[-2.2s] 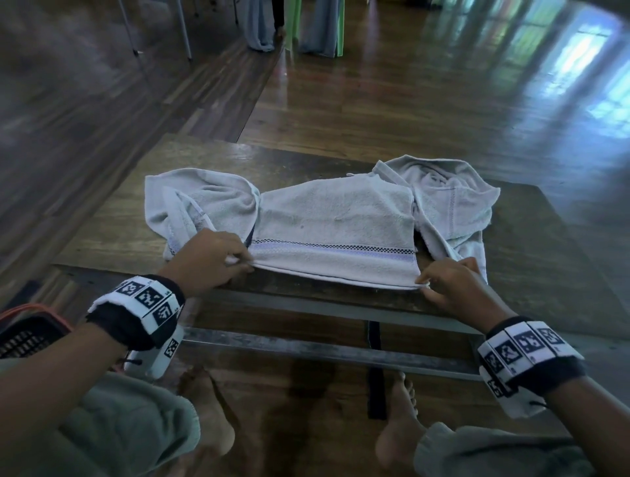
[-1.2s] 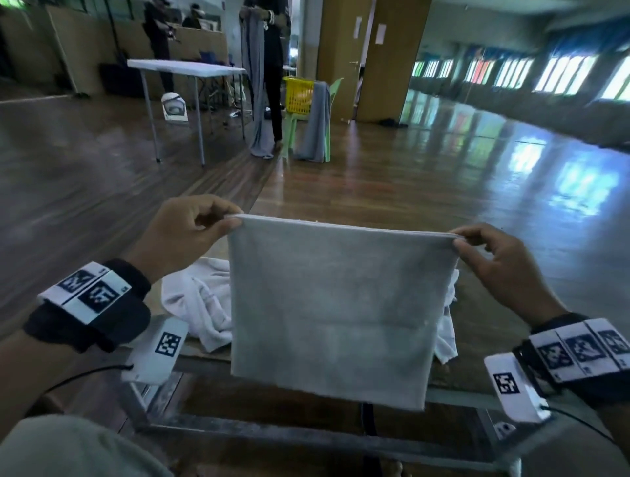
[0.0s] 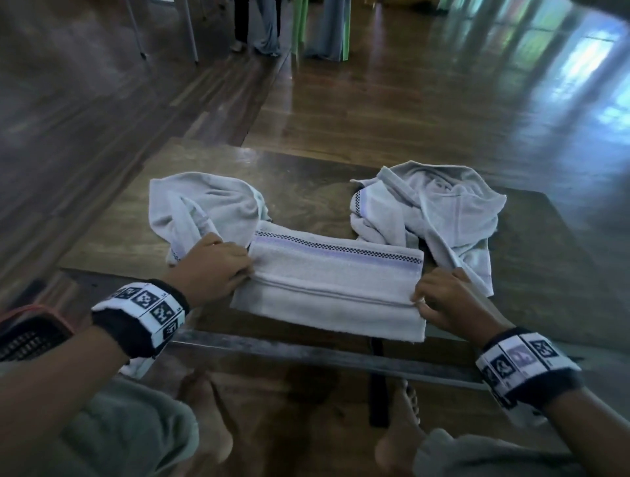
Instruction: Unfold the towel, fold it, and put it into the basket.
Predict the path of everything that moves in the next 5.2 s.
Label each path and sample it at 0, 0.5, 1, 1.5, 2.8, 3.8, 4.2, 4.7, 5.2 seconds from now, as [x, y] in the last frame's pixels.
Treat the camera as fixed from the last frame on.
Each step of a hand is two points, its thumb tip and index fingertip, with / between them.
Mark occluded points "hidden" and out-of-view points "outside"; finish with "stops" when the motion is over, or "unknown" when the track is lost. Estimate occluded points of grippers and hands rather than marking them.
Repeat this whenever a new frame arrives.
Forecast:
light grey towel with checkered stripe: [333, 282] [341, 261] [339, 267] [339, 269] [342, 277] [348, 276] [340, 291] stops
left hand: [246, 275]/[239, 281] [259, 234]/[256, 241] [244, 277]/[248, 277] [247, 300]/[251, 282] [261, 222]/[259, 225] [248, 239]/[248, 239] [261, 238]/[260, 243] [311, 248]/[315, 247] [311, 242]/[310, 242]
right hand: [423, 311]/[419, 307] [437, 271]/[433, 265] [428, 314]/[427, 310] [427, 328]/[424, 314] [431, 253]/[425, 250] [465, 254]/[459, 256] [425, 261]/[423, 263] [371, 261]/[371, 256] [375, 252]/[377, 253]

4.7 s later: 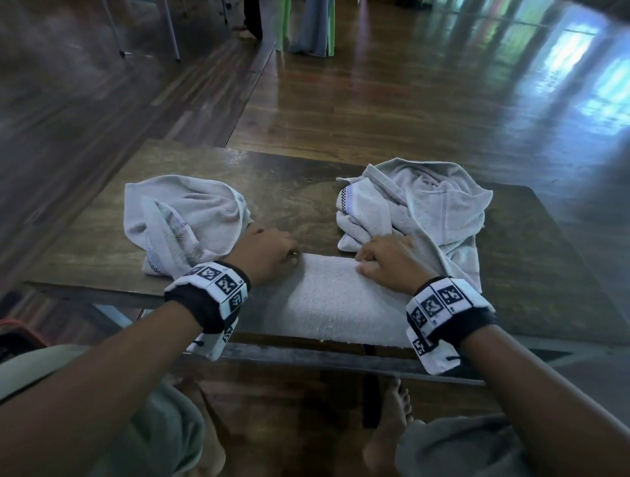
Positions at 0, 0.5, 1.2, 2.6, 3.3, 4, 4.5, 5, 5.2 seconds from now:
light grey towel with checkered stripe: [325, 298] [328, 297] [324, 297] [304, 270] [349, 270] [322, 268] [296, 270] [302, 285] [305, 298]
left hand: [295, 252]/[300, 250] [295, 245]/[294, 246] [251, 237]/[253, 243] [386, 347]/[384, 315] [405, 314]/[396, 309] [283, 274]/[276, 282] [251, 270]/[245, 277] [249, 266]/[248, 269] [252, 258]/[258, 260]
right hand: [357, 263]/[358, 258] [361, 254]/[363, 255] [409, 257]/[405, 261] [397, 257]/[391, 251] [439, 246]/[432, 236] [334, 213]/[330, 212] [287, 216]/[292, 219] [305, 233]/[301, 230] [325, 254]/[328, 251]

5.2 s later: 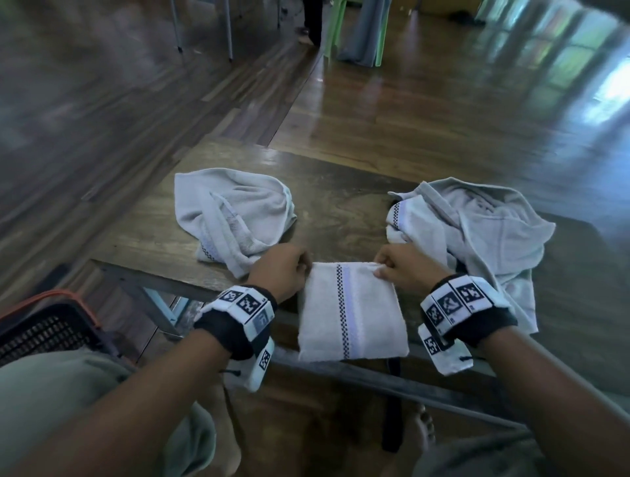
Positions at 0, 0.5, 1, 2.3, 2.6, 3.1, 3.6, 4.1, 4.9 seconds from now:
light grey towel with checkered stripe: [350, 311] [361, 316] [360, 316] [362, 311] [365, 313] [362, 309] [363, 310] [361, 308] [377, 297]
left hand: [303, 264]/[308, 267] [333, 267]/[332, 268] [331, 269]/[329, 268] [323, 259]/[322, 263] [339, 265]/[344, 262] [352, 292]/[342, 259] [324, 276]/[311, 270] [329, 281]/[317, 284] [328, 266]/[311, 241]
right hand: [375, 269]/[376, 266] [392, 277]/[389, 270] [392, 276]/[387, 269] [396, 264]/[397, 264] [391, 279]/[390, 275] [384, 290]/[389, 262] [406, 290]/[401, 295] [394, 294]/[412, 309] [436, 278]/[423, 281]

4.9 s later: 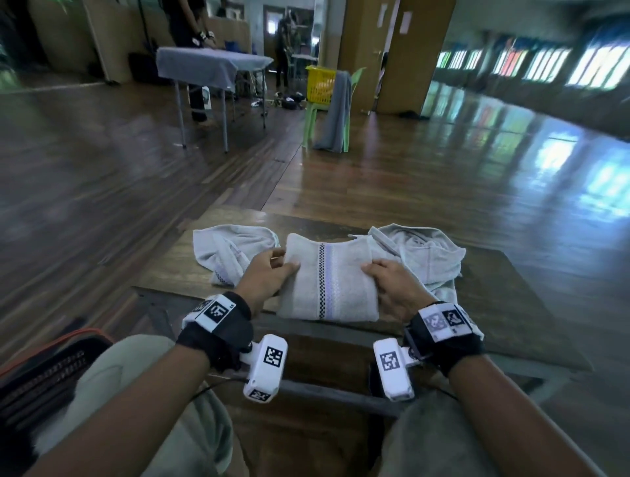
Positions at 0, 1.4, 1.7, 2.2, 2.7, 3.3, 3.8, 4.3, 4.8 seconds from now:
light grey towel with checkered stripe: [329, 279] outside outside [69, 413] [76, 419] [76, 419] [78, 421] [80, 415] [80, 415]
left hand: [298, 260]/[289, 251] outside outside [31, 432]/[24, 433] [38, 438]/[32, 438] [62, 422]/[39, 419] [66, 428]/[43, 423] outside [4, 239]/outside
right hand: [360, 264]/[355, 269] outside [39, 355]/[30, 362] [92, 381]/[92, 388] [98, 387]/[100, 391] [85, 410]/[85, 388] [88, 413]/[87, 392] [39, 324]/[52, 315] [65, 233]/[98, 231]

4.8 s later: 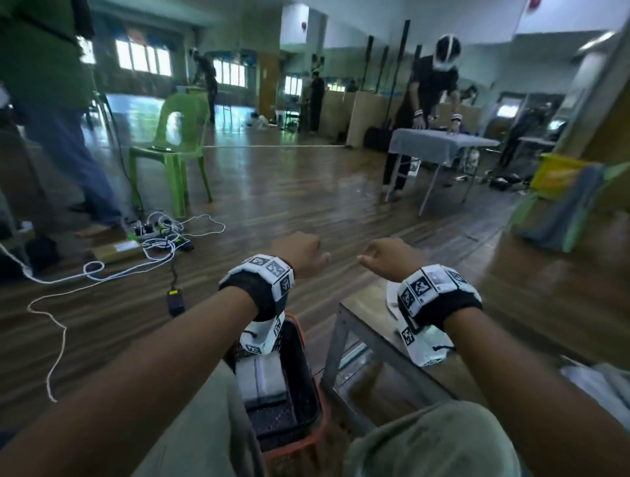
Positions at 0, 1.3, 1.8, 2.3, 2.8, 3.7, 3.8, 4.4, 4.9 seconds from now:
light grey towel with checkered stripe: [408, 320] [429, 309] [431, 310] [489, 317] [497, 313] [486, 293] [499, 278] [582, 185] [547, 247]
left hand: [328, 250]/[313, 250] [412, 317]/[421, 320] [434, 314]/[435, 321] [515, 274]/[510, 276] [482, 254]/[484, 257] [432, 225]/[432, 229] [445, 197]/[438, 205] outside [471, 130]/[478, 130]
right hand: [356, 258]/[367, 262] [413, 336]/[428, 335] [450, 331]/[451, 335] [538, 299]/[533, 303] [594, 305]/[594, 305] [624, 312]/[619, 306] outside outside outside

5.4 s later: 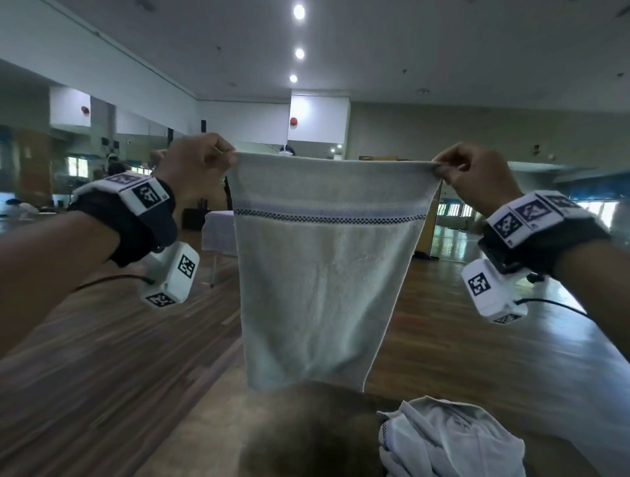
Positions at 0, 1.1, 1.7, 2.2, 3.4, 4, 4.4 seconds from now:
light grey towel with checkered stripe: [320, 268] outside outside outside outside outside [308, 467]
left hand: [234, 153]/[232, 155] [218, 442]/[215, 448] [239, 423]/[237, 427] [246, 435]/[244, 433] [237, 417]/[233, 416] [214, 405]/[209, 404] [232, 365]/[229, 364]
right hand: [435, 164]/[433, 161] [396, 451]/[396, 453] [367, 432]/[366, 437] [361, 442]/[355, 444] [389, 430]/[384, 427] [424, 422]/[421, 423] [400, 383]/[395, 382]

